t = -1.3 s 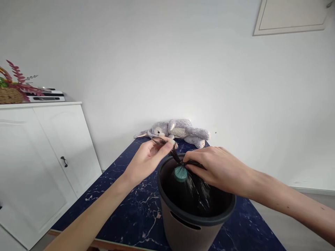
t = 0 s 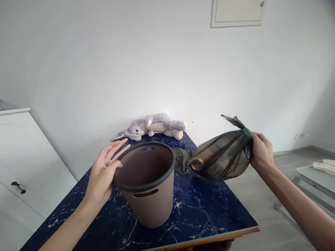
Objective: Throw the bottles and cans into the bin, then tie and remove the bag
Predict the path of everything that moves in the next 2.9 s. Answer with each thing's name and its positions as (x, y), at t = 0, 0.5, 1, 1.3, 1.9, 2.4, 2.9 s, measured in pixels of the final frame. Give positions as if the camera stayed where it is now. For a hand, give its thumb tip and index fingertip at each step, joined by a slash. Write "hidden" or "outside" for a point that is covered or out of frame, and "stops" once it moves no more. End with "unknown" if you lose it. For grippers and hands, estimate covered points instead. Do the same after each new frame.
mauve plastic waste bin: (148, 185) (126, 174) (122, 172) stops
filled black trash bag: (222, 155) (209, 170) (199, 182) stops
empty black bin liner: (183, 160) (183, 160) (183, 160) (183, 160) (175, 160) (174, 153) hidden
left hand: (125, 162)/(123, 144) (101, 161)/(97, 148) (100, 159)/(96, 152) (93, 199)/(90, 193) (118, 214)/(120, 213) (116, 220)/(119, 219) unknown

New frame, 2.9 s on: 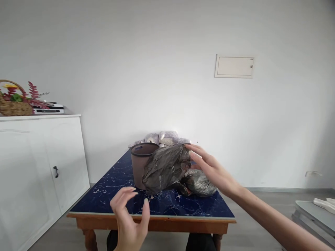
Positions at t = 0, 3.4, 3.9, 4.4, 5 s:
mauve plastic waste bin: (140, 164) (159, 185) (167, 224) (161, 225) (164, 203)
empty black bin liner: (166, 168) hidden hidden (183, 232) (171, 183)
left hand: (146, 201)/(138, 194) (157, 232)/(162, 235) outside (162, 234)/(165, 231) (156, 175)/(156, 166)

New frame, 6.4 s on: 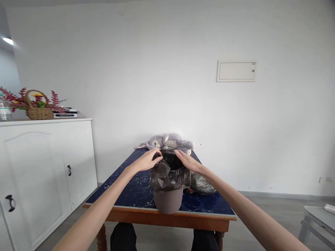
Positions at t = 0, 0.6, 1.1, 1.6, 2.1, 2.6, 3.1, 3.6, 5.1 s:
mauve plastic waste bin: (168, 193) (170, 192) (169, 200) (169, 196) (170, 193) (171, 200) (180, 203) (170, 160) (197, 159)
empty black bin liner: (170, 172) (172, 170) (169, 171) (169, 171) (171, 171) (174, 184) (180, 190) (175, 149) (198, 150)
left hand: (164, 158)/(163, 157) (154, 153)/(160, 159) (150, 165)/(147, 164) (144, 185)/(142, 180) (137, 197)/(136, 189) (137, 195)/(138, 187) unknown
right hand: (175, 152)/(171, 152) (188, 155)/(179, 161) (172, 180)/(171, 165) (185, 159)/(183, 154) (170, 149)/(170, 149) (176, 148)/(170, 158) (173, 165)/(171, 165) (184, 141)/(183, 142) (182, 192)/(179, 199)

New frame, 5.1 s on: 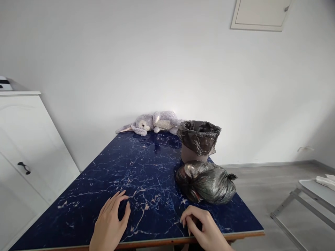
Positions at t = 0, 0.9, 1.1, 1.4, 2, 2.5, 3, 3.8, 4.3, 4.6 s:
filled black trash bag: (205, 183) (205, 183) (205, 183) (205, 183) (205, 183) (205, 183) (205, 183) (210, 187) (192, 183) (188, 179)
left hand: (129, 205)/(129, 198) (129, 240)/(133, 216) (127, 243)/(125, 216) (130, 239)/(128, 214) (134, 239)/(129, 211) (135, 239)/(129, 210) unknown
right hand: (185, 215)/(182, 225) (227, 238)/(218, 227) (236, 238)/(234, 215) (226, 229)/(230, 209) (222, 222)/(227, 204) (221, 221)/(225, 204) (224, 225)/(227, 206) (231, 212)/(230, 185) (211, 206)/(212, 193) (206, 192)/(208, 182)

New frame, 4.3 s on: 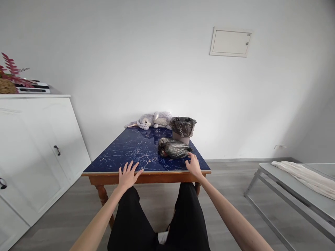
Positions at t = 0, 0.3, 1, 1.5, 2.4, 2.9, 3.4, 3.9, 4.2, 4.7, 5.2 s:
filled black trash bag: (174, 149) (173, 148) (160, 148) (155, 148) (151, 149) (148, 150) (147, 151) (154, 158) (157, 168) (157, 177) (143, 200)
right hand: (183, 159)/(185, 154) (183, 154)/(185, 151) (173, 158)/(175, 153) (169, 161)/(170, 157) (165, 163)/(165, 158) (158, 160)/(159, 158) (149, 156)/(152, 158) (154, 143)/(159, 148) (174, 134)/(178, 139) (194, 153)/(197, 160) (191, 183)/(190, 176)

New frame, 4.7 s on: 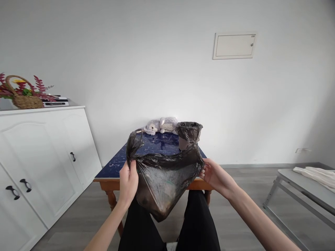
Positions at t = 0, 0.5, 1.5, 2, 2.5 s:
filled black trash bag: (163, 183) (151, 206) outside outside hidden
plastic bottle with teal cap: hidden hidden (168, 250) (165, 225) (160, 239)
left hand: (134, 158)/(139, 162) (134, 163)/(137, 169) unknown
right hand: (199, 159)/(204, 165) (196, 190)/(195, 182) (176, 243)/(166, 231) (170, 240)/(162, 222) (157, 247)/(156, 238)

